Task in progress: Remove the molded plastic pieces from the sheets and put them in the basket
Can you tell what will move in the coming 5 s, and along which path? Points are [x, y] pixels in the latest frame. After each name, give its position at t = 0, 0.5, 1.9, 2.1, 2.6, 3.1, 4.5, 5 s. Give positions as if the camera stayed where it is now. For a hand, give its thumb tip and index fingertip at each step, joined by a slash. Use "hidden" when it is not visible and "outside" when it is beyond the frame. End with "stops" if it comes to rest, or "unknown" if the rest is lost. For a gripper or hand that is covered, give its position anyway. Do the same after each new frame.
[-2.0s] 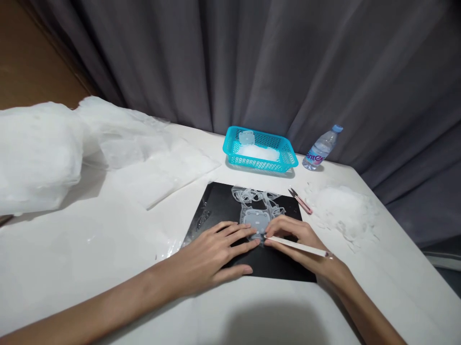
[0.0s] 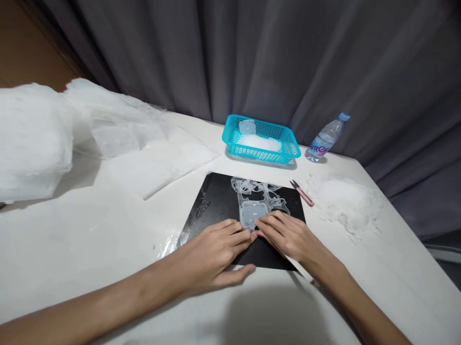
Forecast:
white craft knife: [299, 266] [332, 194] [285, 202] [287, 207] [352, 180] [396, 192] [298, 207] [269, 247]
translucent molded plastic piece: [254, 215] [291, 180] [238, 221] [238, 214] [240, 207] [237, 202] hidden hidden
stringy plastic sheet offcut: [259, 193] [269, 200] [267, 194] [271, 199] [333, 181] [347, 198] hidden hidden
sheet of molded plastic pieces: [164, 160] [164, 160] [164, 160] [164, 160] [164, 160] [164, 160] [157, 150] [210, 216]
left hand: [254, 267]/[259, 242] [250, 258]/[258, 236] [234, 210]/[234, 220] [237, 198]/[242, 207] [217, 177]/[248, 193] [216, 175]/[246, 189] [182, 174]/[175, 183] [257, 222]/[249, 226]
right hand: [262, 233]/[252, 225] [306, 174]/[299, 177] [292, 189]/[289, 196] [279, 194]/[284, 179] [347, 170]/[342, 170] [384, 194]/[378, 187] [302, 194]/[297, 195] [268, 221]/[264, 200]

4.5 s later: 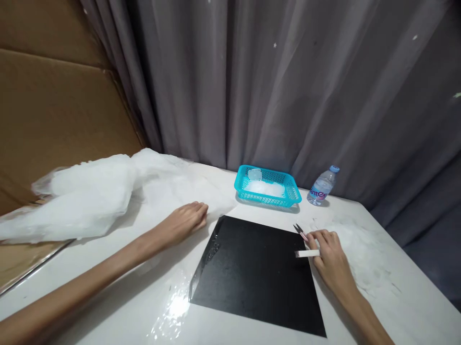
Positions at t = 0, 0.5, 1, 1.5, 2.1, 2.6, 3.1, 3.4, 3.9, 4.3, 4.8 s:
white craft knife: [308, 253] [280, 295] [305, 273] [313, 268] [303, 304] [316, 247] [306, 257] [306, 256] [300, 279] [306, 295] [303, 305]
translucent molded plastic piece: hidden hidden hidden hidden hidden hidden hidden [227, 205] [263, 255] [270, 271] [272, 270]
sheet of molded plastic pieces: [193, 196] [227, 257] [250, 272] [258, 267] [247, 267] [257, 264] [256, 268] [258, 268] [262, 249] stops
left hand: [209, 217]/[202, 224] [267, 264]/[261, 269] [231, 214]/[222, 217] [242, 234]/[230, 228] [234, 228]/[231, 226] [244, 241]/[251, 221] [237, 231]/[240, 224] [227, 205]/[226, 198] [259, 250]/[262, 239] [264, 257]/[262, 262] [257, 260]/[263, 264]
right hand: [310, 239]/[306, 240] [278, 266]/[273, 243] [307, 249]/[295, 243] [302, 247]/[298, 245] [282, 268]/[284, 268] [308, 241]/[309, 233] [303, 242]/[303, 236] [305, 243]/[305, 235] [280, 256]/[276, 241] [282, 259]/[280, 262] [286, 264]/[284, 266]

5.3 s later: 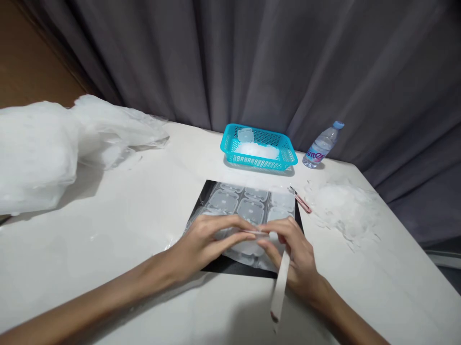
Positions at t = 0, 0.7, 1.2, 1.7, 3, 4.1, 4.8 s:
white craft knife: [280, 283] [274, 276] [272, 270] [272, 271] [273, 269] [283, 282] [294, 258]
left hand: [249, 238]/[255, 235] [246, 238]/[250, 239] [242, 226]/[244, 229] [244, 238]/[250, 239] [248, 238]/[252, 236] [253, 244]/[258, 234] [246, 217]/[261, 236]
right hand: [264, 240]/[261, 228] [266, 236]/[263, 237] [263, 238]/[264, 227] [263, 239]/[259, 236] [266, 236]/[261, 235] [273, 240]/[263, 237] [272, 229]/[271, 215]

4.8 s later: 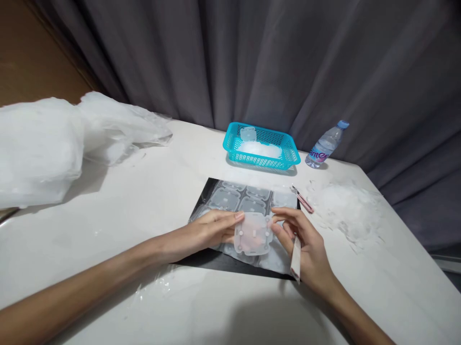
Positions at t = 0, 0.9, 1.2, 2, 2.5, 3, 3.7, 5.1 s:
white craft knife: [296, 258] [293, 253] [276, 250] [291, 188] [271, 225] [306, 247] [264, 221] [242, 222]
sheet of molded plastic pieces: [248, 213] [248, 213] [248, 213] [249, 228] [247, 225] [241, 231] [240, 251] [220, 251]
left hand: [248, 215]/[262, 234] [248, 214]/[262, 234] [239, 220]/[248, 219] [236, 229]/[234, 221] [237, 227]/[231, 227] [232, 257]/[225, 265] [227, 198]/[216, 198] [211, 182]/[209, 172]
right hand: [274, 227]/[273, 214] [272, 227]/[265, 217] [267, 230]/[265, 233] [293, 191]/[283, 185] [265, 241]/[264, 234] [294, 254]/[291, 257] [275, 234]/[264, 216] [250, 229]/[245, 219]

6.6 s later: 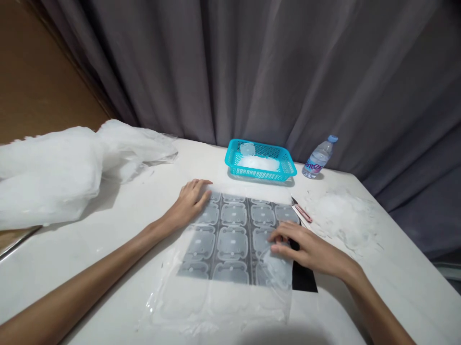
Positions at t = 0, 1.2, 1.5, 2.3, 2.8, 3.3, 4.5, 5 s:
white craft knife: [277, 240] [306, 223] [306, 223] [306, 223] hidden hidden hidden hidden
sheet of molded plastic pieces: [230, 259] [244, 256] stops
pink thread snips: [302, 210] [307, 205] [317, 197] [267, 186] [261, 190] [264, 185] [255, 192] [256, 196]
left hand: [211, 191]/[213, 186] [247, 187]/[243, 187] [245, 189]/[247, 187] [251, 194]/[249, 197] [250, 195]/[247, 198] [247, 184]/[242, 189] [244, 198]/[246, 184] [245, 193]/[245, 186]
right hand: [278, 241]/[277, 245] [308, 205]/[309, 209] [321, 200]/[318, 202] [266, 193]/[265, 188] [262, 193]/[262, 195] [265, 188]/[270, 187] [255, 198]/[258, 194] [257, 196]/[261, 198]

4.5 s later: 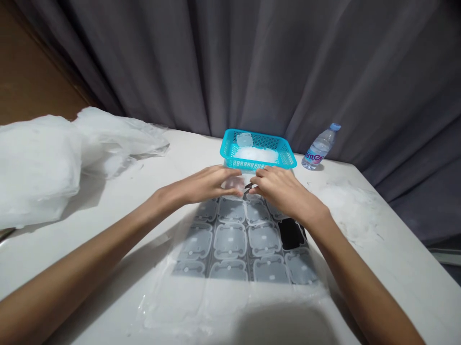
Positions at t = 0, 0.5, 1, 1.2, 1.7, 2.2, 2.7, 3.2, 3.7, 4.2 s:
pink thread snips: [252, 186] [253, 190] [251, 193] [251, 193] [248, 197] [246, 197] [247, 196] [245, 197] [241, 198] [244, 201]
left hand: [241, 193]/[243, 177] [242, 187]/[242, 180] [241, 198]/[242, 182] [240, 199]/[239, 191] [237, 197]/[239, 194] [241, 196]/[237, 198] [235, 202]/[234, 196] [234, 199]/[233, 199] [232, 199]/[229, 199] [234, 202]/[230, 199]
right hand: [252, 193]/[256, 189] [255, 190]/[258, 192] [254, 196]/[253, 193] [254, 197]/[255, 193] [248, 200]/[253, 198] [247, 198]/[252, 197] [252, 198]/[257, 199] [246, 203]/[250, 199] [245, 200]/[249, 199] [246, 206]/[252, 203]

